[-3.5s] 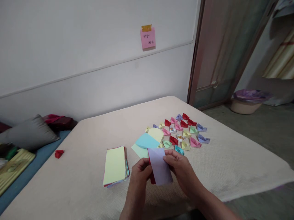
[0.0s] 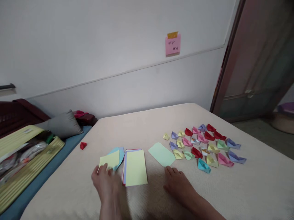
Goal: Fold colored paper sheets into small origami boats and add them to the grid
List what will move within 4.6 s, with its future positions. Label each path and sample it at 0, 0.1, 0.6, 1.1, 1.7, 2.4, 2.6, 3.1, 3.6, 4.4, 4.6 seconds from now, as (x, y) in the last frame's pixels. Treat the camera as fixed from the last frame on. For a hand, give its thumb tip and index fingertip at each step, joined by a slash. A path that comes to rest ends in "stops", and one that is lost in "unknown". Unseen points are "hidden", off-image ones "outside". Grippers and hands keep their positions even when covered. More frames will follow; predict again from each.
light green paper sheet: (162, 154) (162, 154) (165, 159) (174, 156) (179, 161) (185, 169) (185, 169) (187, 182) (186, 177) (186, 166) (186, 163)
pale yellow paper sheet: (136, 167) (136, 167) (135, 163) (180, 153) stops
left hand: (107, 162)/(104, 160) (121, 157)/(118, 154) (144, 168)/(139, 155) (170, 163)/(171, 162) (172, 166)/(172, 160) (173, 167)/(173, 166) (170, 165)/(171, 170) (168, 167)/(169, 167) (175, 171)/(165, 155) (171, 164)/(164, 154) (175, 167)/(169, 155)
right hand: (169, 184)/(165, 172) (169, 184)/(164, 171) (170, 189)/(163, 172) (175, 187)/(168, 169) unknown

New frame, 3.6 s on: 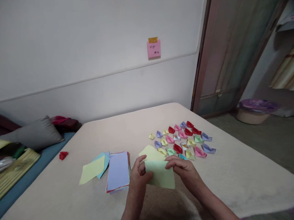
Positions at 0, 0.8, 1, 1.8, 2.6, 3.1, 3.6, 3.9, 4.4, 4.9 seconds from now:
light green paper sheet: (160, 174) (160, 164) (160, 162) (154, 167) (156, 163) (153, 160) (154, 162) (157, 162) (159, 158) (157, 163)
left hand: (153, 170)/(146, 155) (149, 164)/(145, 155) (152, 166)/(150, 155) (151, 169)/(154, 163) (148, 163)/(151, 161) (148, 165)/(150, 168) (156, 168)/(158, 172) (159, 170)/(158, 166) (165, 171)/(165, 178) (162, 170)/(164, 180)
right hand: (171, 165)/(168, 169) (167, 165)/(167, 165) (167, 163)/(166, 160) (168, 172)/(161, 169) (167, 168)/(162, 168) (166, 166)/(163, 160) (158, 176)/(152, 169) (160, 169)/(160, 177) (166, 161)/(167, 169) (167, 162)/(171, 170)

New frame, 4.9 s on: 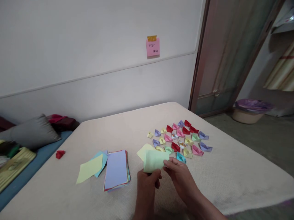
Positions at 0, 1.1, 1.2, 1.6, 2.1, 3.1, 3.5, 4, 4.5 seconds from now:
left hand: (160, 168)/(161, 178) (152, 163)/(154, 162) (152, 163)/(153, 162) (154, 169)/(154, 167) (155, 168)/(155, 167) (143, 161)/(147, 172) (152, 166)/(145, 156) (153, 170)/(149, 158) (152, 169)/(152, 165)
right hand: (164, 160)/(168, 167) (160, 168)/(159, 169) (159, 169)/(158, 171) (161, 167)/(162, 171) (158, 169)/(157, 168) (157, 176)/(155, 172) (159, 179)/(156, 173) (155, 175)/(153, 174) (156, 170)/(155, 174)

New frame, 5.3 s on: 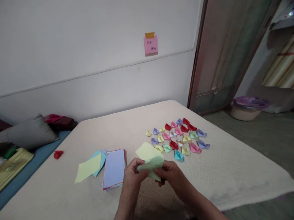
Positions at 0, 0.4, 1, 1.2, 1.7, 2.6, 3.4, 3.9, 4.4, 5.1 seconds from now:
light green paper sheet: (153, 166) (156, 164) (156, 163) (156, 162) (156, 163) (156, 163) (156, 170) (155, 172) (155, 177) (154, 167)
left hand: (148, 171)/(146, 167) (149, 168)/(152, 165) (152, 171)/(159, 169) (151, 173)/(158, 170) (149, 172)/(157, 171) (149, 166)/(148, 162) (155, 169)/(156, 173) (150, 167)/(150, 168) (154, 170)/(152, 164) (149, 165)/(150, 167)
right hand: (153, 169)/(153, 174) (159, 160)/(157, 169) (161, 160)/(162, 166) (164, 160)/(163, 160) (166, 160)/(163, 159) (164, 162)/(163, 158) (161, 165)/(162, 171) (159, 166)/(161, 172) (158, 172)/(155, 177) (158, 164)/(157, 170)

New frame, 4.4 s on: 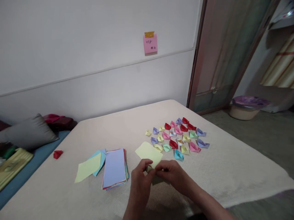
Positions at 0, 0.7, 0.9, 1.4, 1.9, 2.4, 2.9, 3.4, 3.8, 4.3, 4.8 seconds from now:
light green paper sheet: (155, 176) (154, 166) (153, 168) (154, 161) (154, 165) (154, 170) (156, 171) (158, 166) (157, 165) (155, 166) (151, 160)
left hand: (154, 169)/(152, 163) (149, 164)/(150, 166) (147, 161)/(149, 165) (155, 168)/(160, 167) (149, 164)/(150, 165) (148, 163)/(149, 168) (149, 162)/(150, 166) (156, 164)/(158, 168) (150, 162)/(153, 168) (154, 167)/(154, 170) (142, 163)/(141, 163)
right hand: (158, 171)/(155, 176) (157, 164)/(157, 169) (156, 165)/(155, 170) (156, 164)/(155, 169) (157, 164)/(156, 168) (158, 160)/(158, 165) (157, 168)/(159, 169) (158, 163)/(161, 165) (159, 162)/(162, 165) (158, 163)/(161, 166) (165, 158)/(168, 161)

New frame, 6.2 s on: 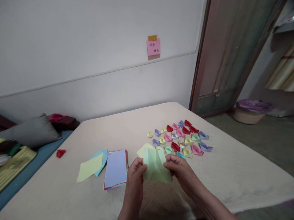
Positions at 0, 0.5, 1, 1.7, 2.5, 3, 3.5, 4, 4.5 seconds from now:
light green paper sheet: (156, 165) (153, 159) (147, 166) (146, 160) (147, 164) (155, 171) (152, 170) (155, 160) (156, 159)
left hand: (147, 165)/(146, 167) (139, 161)/(137, 163) (133, 158)/(131, 158) (128, 158)/(138, 149) (143, 161)/(144, 160) (150, 169)/(152, 163) (154, 173)/(154, 161) (148, 160)/(155, 159) (152, 164)/(152, 155)
right hand: (165, 163)/(168, 166) (168, 157)/(170, 160) (169, 170)/(161, 169) (166, 168)/(159, 166) (163, 175)/(156, 171) (163, 167)/(159, 153) (160, 172)/(159, 168) (163, 163)/(165, 166) (164, 162)/(166, 159)

